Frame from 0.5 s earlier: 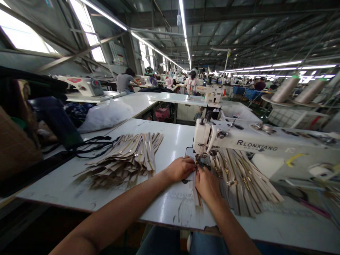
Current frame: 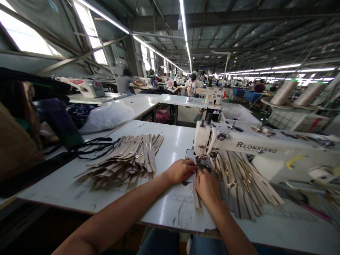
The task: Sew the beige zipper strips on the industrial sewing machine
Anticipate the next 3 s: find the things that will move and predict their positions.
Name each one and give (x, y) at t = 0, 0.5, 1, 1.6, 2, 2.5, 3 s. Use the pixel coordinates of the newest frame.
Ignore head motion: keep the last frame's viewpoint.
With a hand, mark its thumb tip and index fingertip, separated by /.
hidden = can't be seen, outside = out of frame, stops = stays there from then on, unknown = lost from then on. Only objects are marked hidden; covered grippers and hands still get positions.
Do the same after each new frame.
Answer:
beige zipper strip: (195, 182) (195, 182) (186, 181) (146, 144) hidden hidden hidden
left hand: (195, 171)/(199, 171) (194, 171)/(198, 171) (185, 176)/(188, 175) (144, 142)/(147, 143) (159, 146)/(157, 147) (190, 174)/(189, 176) (189, 173)/(186, 175)
right hand: (199, 174)/(198, 168) (199, 173)/(198, 170) (193, 178)/(189, 172) (195, 177)/(191, 173) (196, 176)/(191, 173) (234, 185)/(236, 183) (236, 189)/(234, 186)

